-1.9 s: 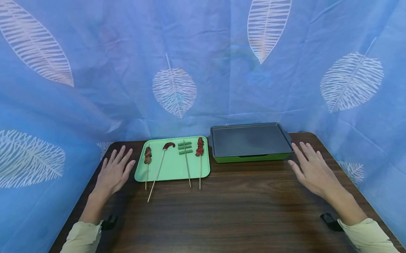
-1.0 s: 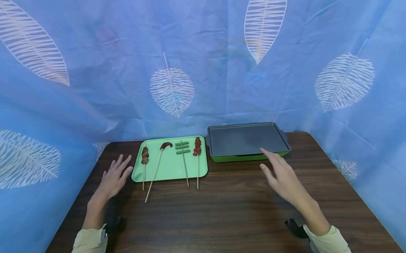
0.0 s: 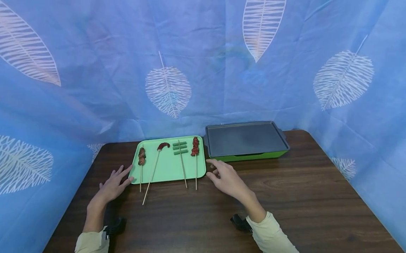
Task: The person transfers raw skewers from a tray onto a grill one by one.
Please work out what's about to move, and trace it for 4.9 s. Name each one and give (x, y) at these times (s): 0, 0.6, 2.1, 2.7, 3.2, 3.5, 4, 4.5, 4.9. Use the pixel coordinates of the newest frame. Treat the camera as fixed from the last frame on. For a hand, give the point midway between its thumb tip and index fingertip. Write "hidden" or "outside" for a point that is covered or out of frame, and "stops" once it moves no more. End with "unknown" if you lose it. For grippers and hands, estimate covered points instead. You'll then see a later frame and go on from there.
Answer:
red meat skewer: (195, 151) (195, 151) (198, 142) (213, 142) (218, 139) stops
right hand: (211, 167) (204, 174) (206, 174) (223, 169) (228, 164) (229, 163) (230, 162) stops

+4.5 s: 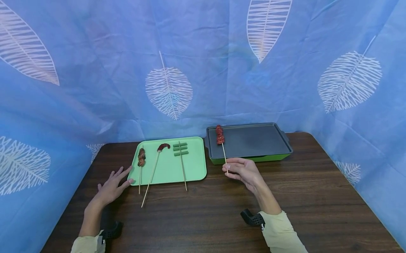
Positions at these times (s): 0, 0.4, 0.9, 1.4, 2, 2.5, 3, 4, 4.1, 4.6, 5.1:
green bean skewer: (181, 153) (181, 153) (181, 153) (181, 153) (181, 153) (180, 153) (186, 140) (235, 135) (235, 137) (238, 139) (238, 139)
right hand: (231, 164) (231, 161) (236, 157) (215, 160) (193, 178) (186, 179) (197, 175) (249, 164) (250, 165) (253, 160) (215, 169)

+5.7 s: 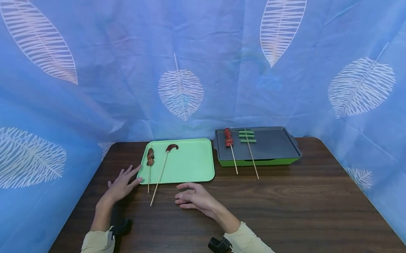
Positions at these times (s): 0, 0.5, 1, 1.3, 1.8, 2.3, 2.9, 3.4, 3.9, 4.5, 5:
long skewer with curved dark red tentacle: (166, 160) (166, 160) (166, 159) (167, 154) (177, 152) (192, 149) (218, 144) (238, 139) (259, 144) (266, 146) (266, 146)
right hand: (184, 191) (166, 191) (162, 187) (167, 186) (183, 189) (201, 189) (227, 184) (251, 178) (273, 178) (284, 175) (254, 177)

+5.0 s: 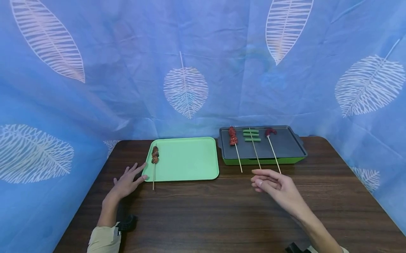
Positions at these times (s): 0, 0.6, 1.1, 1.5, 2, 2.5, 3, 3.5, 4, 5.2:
brown meat skewer: (155, 160) (155, 160) (155, 160) (155, 160) (155, 160) (156, 160) (162, 157) (178, 151) (195, 149) (248, 139)
right hand: (259, 176) (210, 184) (183, 184) (168, 186) (161, 180) (160, 181) (171, 183) (187, 181) (206, 180) (262, 171)

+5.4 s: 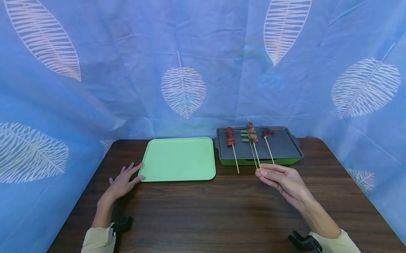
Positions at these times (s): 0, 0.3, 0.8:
brown meat skewer: (253, 138) (270, 136) (285, 140)
right hand: (266, 169) (282, 166) (299, 167)

